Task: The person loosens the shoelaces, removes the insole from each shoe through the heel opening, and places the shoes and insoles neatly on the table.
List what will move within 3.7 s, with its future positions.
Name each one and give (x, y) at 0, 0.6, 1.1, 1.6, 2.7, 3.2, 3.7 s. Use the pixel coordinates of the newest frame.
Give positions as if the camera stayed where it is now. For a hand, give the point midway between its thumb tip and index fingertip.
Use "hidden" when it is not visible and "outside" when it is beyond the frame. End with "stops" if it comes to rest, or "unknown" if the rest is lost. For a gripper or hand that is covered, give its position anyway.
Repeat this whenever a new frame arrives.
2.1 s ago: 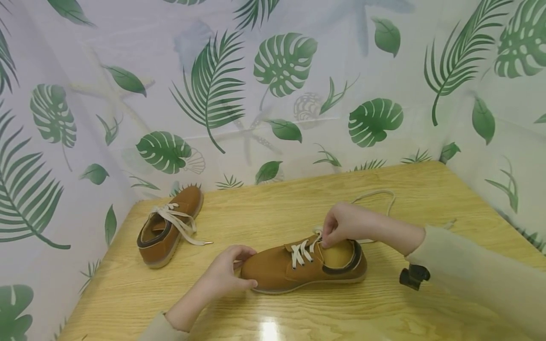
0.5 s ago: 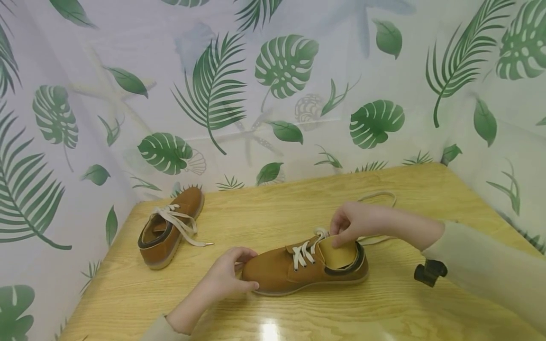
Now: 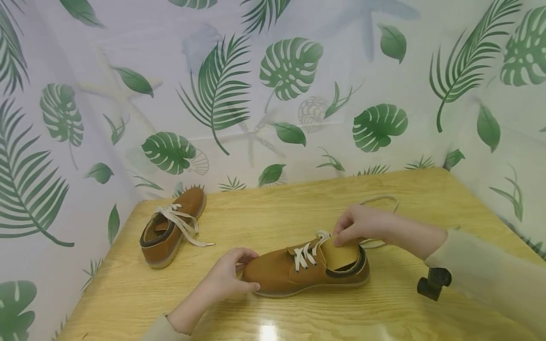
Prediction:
tan insole: (338, 255) (338, 253) (342, 250) (346, 248) (355, 244) (362, 243) (368, 240)
right hand: (337, 238) (340, 234) (352, 232) (357, 229) (374, 224) (381, 222) (388, 222)

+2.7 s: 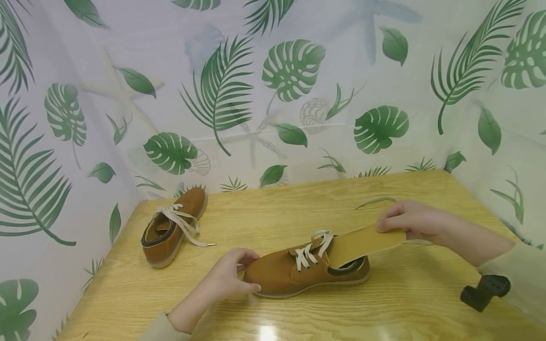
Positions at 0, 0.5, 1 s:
tan insole: (357, 245) (363, 244) (369, 242)
right hand: (375, 225) (382, 224) (389, 223)

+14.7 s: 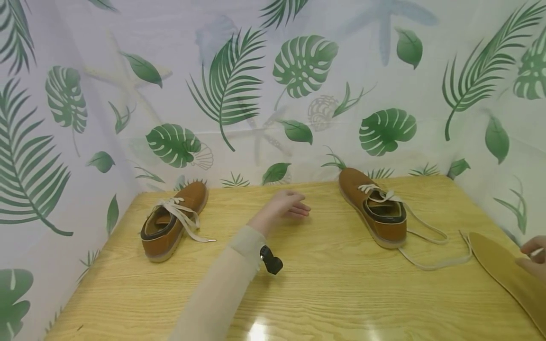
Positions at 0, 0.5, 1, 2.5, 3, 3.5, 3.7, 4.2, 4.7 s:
left hand: (310, 194) (297, 191) (283, 189) (230, 181) (213, 180) (198, 181) (191, 180) (172, 182) (156, 188)

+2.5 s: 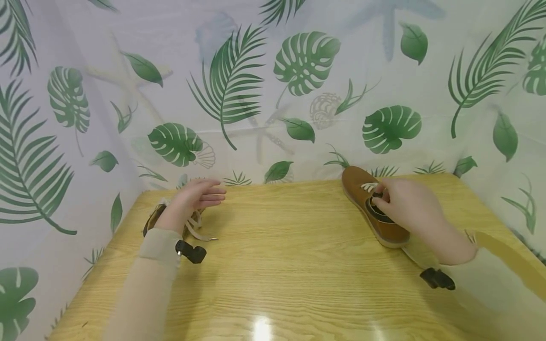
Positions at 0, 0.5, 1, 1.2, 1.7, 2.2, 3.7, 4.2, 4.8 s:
left hand: (232, 180) (215, 179) (200, 180) (193, 179) (174, 181) (158, 187) (169, 209) (175, 210) (177, 213)
right hand: (375, 196) (359, 195) (345, 193) (338, 194) (325, 192) (311, 191) (278, 202) (269, 206) (257, 210)

